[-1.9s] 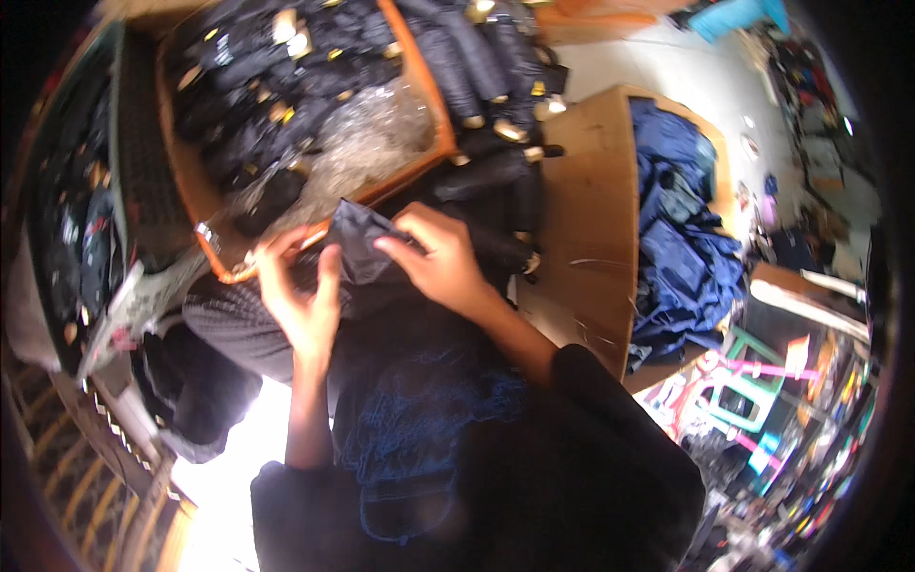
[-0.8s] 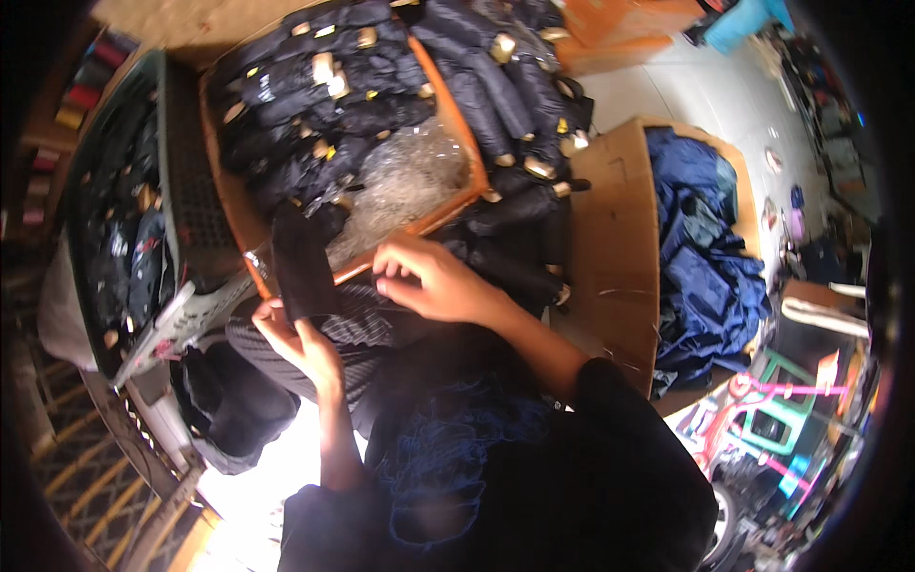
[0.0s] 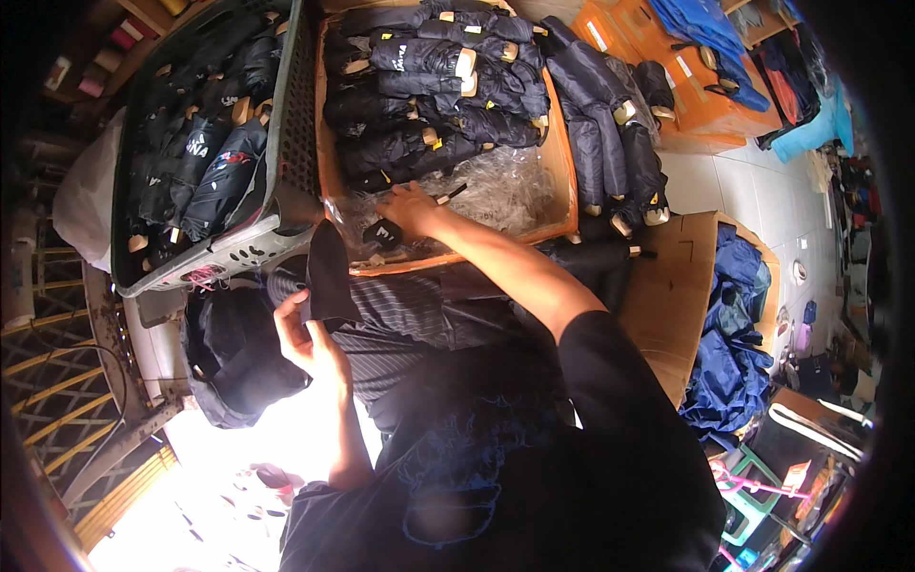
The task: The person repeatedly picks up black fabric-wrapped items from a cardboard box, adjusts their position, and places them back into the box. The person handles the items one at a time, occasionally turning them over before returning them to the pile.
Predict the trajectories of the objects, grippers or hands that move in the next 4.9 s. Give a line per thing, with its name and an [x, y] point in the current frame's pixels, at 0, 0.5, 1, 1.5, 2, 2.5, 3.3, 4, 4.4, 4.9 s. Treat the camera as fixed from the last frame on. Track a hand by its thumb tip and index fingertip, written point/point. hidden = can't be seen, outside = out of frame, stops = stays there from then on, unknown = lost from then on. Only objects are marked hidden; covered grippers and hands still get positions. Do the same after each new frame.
black fabric umbrella sleeve: [329, 275] [376, 247] [478, 237] [478, 238] [484, 233] [507, 246] [478, 263] [488, 248] stops
folded black umbrella with yellow tag: [399, 225] [512, 180] [533, 315] [543, 322] [542, 313] [536, 331] [541, 326] [534, 324] [532, 323] [538, 342]
left hand: [310, 314]/[305, 296] [371, 248]/[363, 227] [488, 260]/[494, 236] [498, 278]/[502, 255] [493, 294]/[512, 264] [513, 287]/[509, 277] [512, 311]/[513, 303] [501, 314]/[499, 303] [497, 310]/[497, 305] [493, 325]/[500, 318]
right hand: [406, 238]/[379, 207] [530, 158]/[479, 148] [535, 301]/[509, 275] [546, 317]/[516, 291] [530, 333]/[537, 282] [535, 352]/[531, 300] [523, 341]/[535, 284] [512, 340]/[531, 286] [509, 339]/[531, 289] [516, 331]/[528, 274]

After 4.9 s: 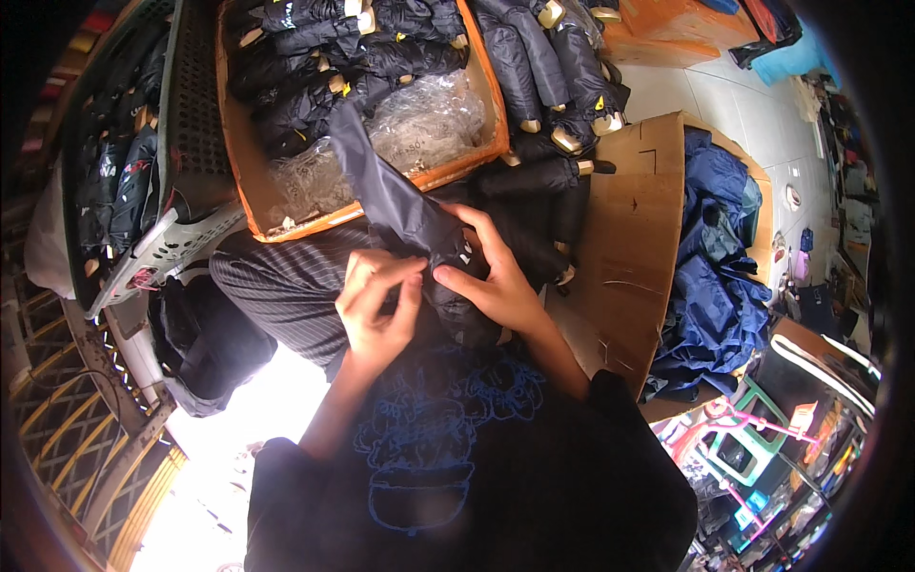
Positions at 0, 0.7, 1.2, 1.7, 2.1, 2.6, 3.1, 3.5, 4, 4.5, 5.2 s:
black fabric umbrella sleeve: [389, 193] [361, 211] [372, 246] [425, 228] [425, 239] [423, 237] [403, 256] [397, 259] [407, 270] [409, 278] [409, 286]
folded black umbrella with yellow tag: [459, 286] [412, 291] [405, 324] [436, 318] [438, 322] [439, 324] [421, 323] [421, 312] stops
left hand: [409, 272]/[411, 263] [373, 237]/[406, 223] [399, 297]/[399, 274] [417, 313]/[409, 288] [414, 299]/[403, 265] [419, 313]/[407, 277] [407, 285]/[435, 258] [387, 252]/[418, 254] [400, 260]/[401, 233] [404, 276]/[400, 251] [406, 287]/[399, 267]
right hand: [432, 276]/[445, 208] [404, 305]/[410, 240] [411, 321]/[424, 271] [433, 278]/[418, 262] [451, 264]/[421, 270] [438, 285]/[421, 278] [421, 319]/[412, 285] [432, 315]/[445, 282] [436, 316]/[443, 302] [434, 312]/[450, 283] [436, 314]/[443, 275]

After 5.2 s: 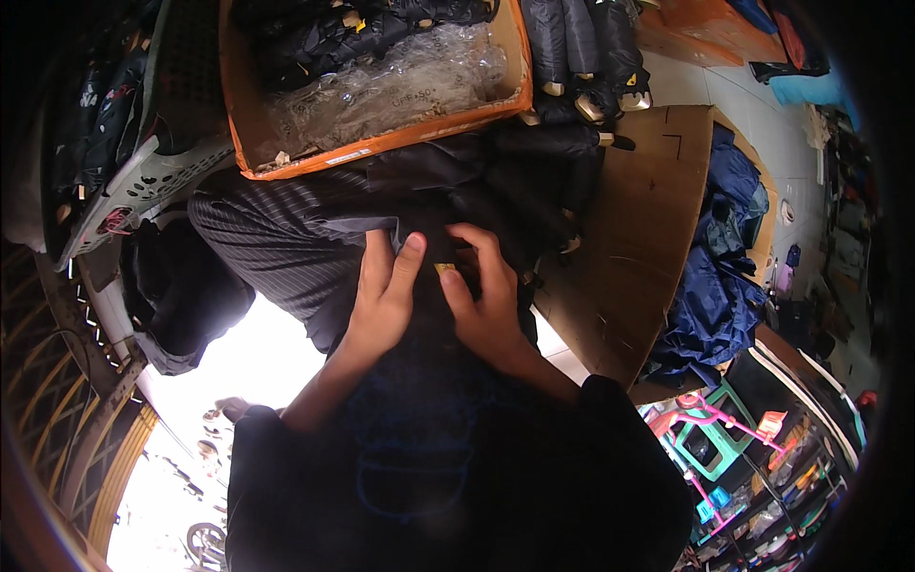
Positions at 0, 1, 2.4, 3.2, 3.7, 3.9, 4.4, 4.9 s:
black fabric umbrella sleeve: [415, 236] [371, 197] [335, 126] [340, 113] [305, 128] [352, 143] [543, 197] [551, 178]
folded black umbrella with yellow tag: [430, 272] [384, 214] [349, 145] [347, 126] [312, 134] [356, 149] [540, 197] [549, 179]
left hand: [412, 236]/[403, 215] [435, 266]/[444, 225] [401, 186]/[413, 130] [438, 207]/[411, 142] [392, 184]/[389, 154] [430, 207]/[423, 176] [524, 207]/[545, 161] [409, 89]/[411, 71]
right hand: [442, 269]/[453, 227] [411, 311]/[418, 226] [399, 223]/[402, 183] [404, 199]/[402, 160] [400, 219]/[385, 189] [426, 226]/[411, 189] [584, 202]/[595, 192] [551, 192]/[570, 170]

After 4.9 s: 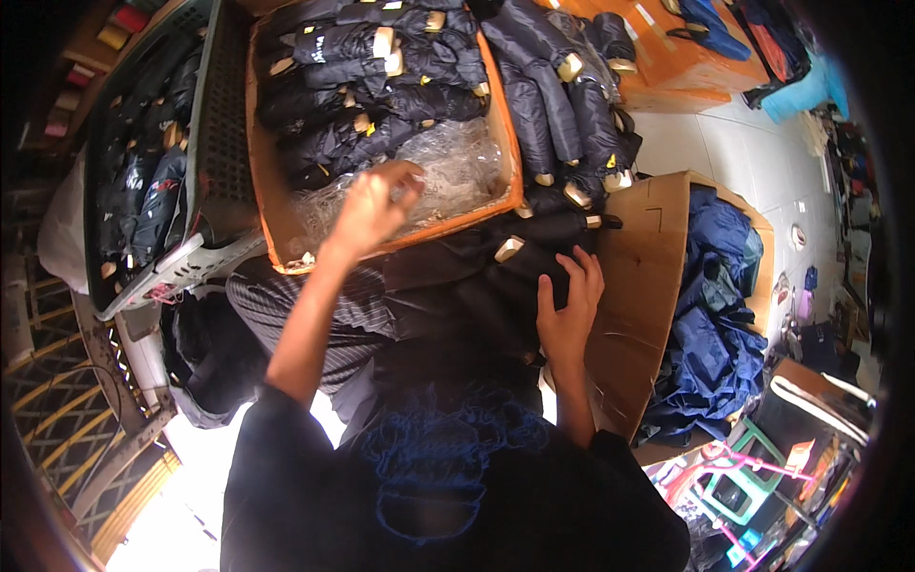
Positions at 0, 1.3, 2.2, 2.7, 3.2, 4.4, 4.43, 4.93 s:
folded black umbrella with yellow tag: [317, 150] [322, 160] [299, 151] [366, 330] [528, 305] [440, 342] [442, 343] [451, 356]
black fabric umbrella sleeve: hidden hidden hidden hidden [420, 306] [387, 281] [389, 280] [413, 286]
left hand: [415, 194]/[416, 177] [342, 187]/[329, 161] [315, 181]/[286, 171] [364, 349]/[370, 299] [389, 310]/[376, 304] [399, 318]/[392, 307] [402, 319]/[394, 307] [411, 313]/[408, 307]
right hand: [545, 280]/[561, 257] [446, 208]/[436, 161] [393, 181]/[399, 180] [375, 256]/[347, 305] [570, 292]/[511, 256] [483, 326]/[438, 315] [485, 329]/[440, 314] [504, 356]/[444, 304]

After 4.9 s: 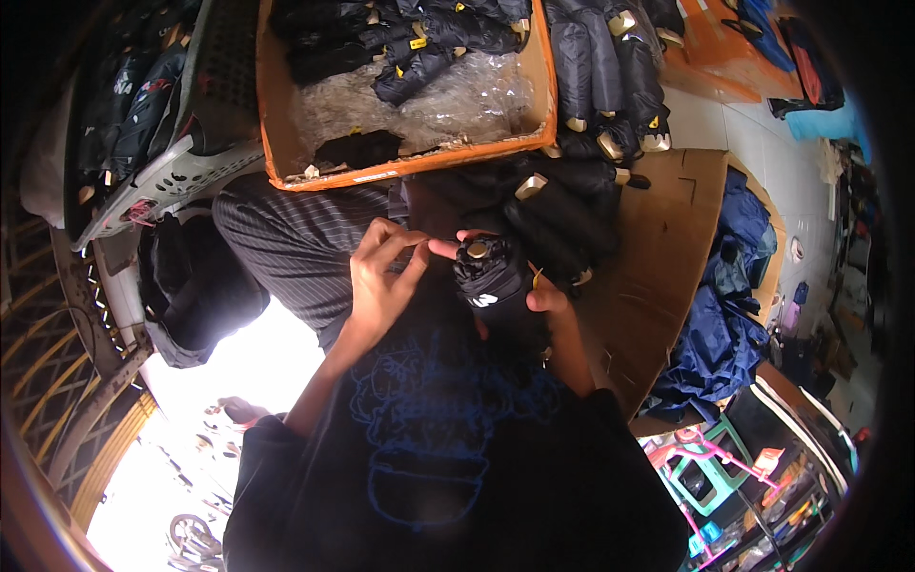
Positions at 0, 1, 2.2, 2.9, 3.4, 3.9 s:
folded black umbrella with yellow tag: [499, 290] [480, 286] [495, 268] [504, 270] [507, 227] [467, 266]
black fabric umbrella sleeve: [426, 214] [427, 210] [402, 197] [463, 161] [426, 157] [399, 170]
left hand: [422, 244]/[419, 237] [428, 257]/[424, 250] [434, 196]/[426, 192] [449, 202]/[442, 196] [438, 205]/[433, 205] [434, 235]/[436, 223]
right hand: [531, 300]/[463, 236] [488, 324]/[465, 245] [492, 273]/[487, 211] [493, 305]/[507, 209] [482, 245]/[541, 182] [451, 280]/[487, 215]

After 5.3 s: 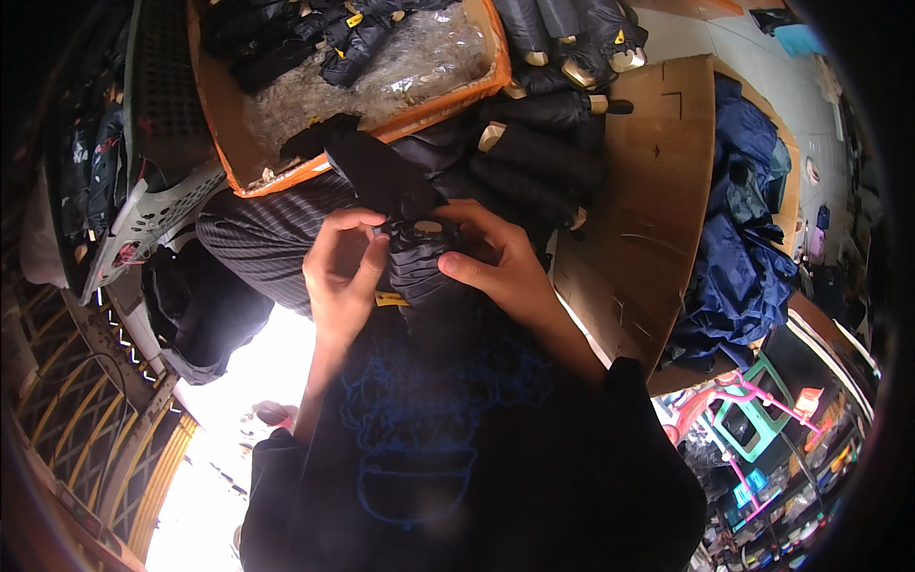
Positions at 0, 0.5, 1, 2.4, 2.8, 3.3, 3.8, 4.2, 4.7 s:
black fabric umbrella sleeve: [382, 176] [381, 169] [373, 161] [370, 162] [367, 164] [383, 145] [408, 153] [419, 152] [411, 157]
left hand: [384, 240]/[381, 226] [370, 225]/[373, 210] [378, 221]/[378, 215] [418, 258]/[383, 219] [416, 259]/[384, 219] [409, 252]/[386, 221] [414, 253]/[377, 222] [423, 253]/[385, 229] [396, 241]/[380, 236]
right hand: [435, 267]/[433, 220] [424, 270]/[430, 206] [423, 269]/[434, 198] [433, 197]/[442, 169] [426, 199]/[430, 170] [423, 194]/[442, 168] [444, 222]/[454, 213] [459, 236]/[464, 230] [455, 231]/[459, 225]

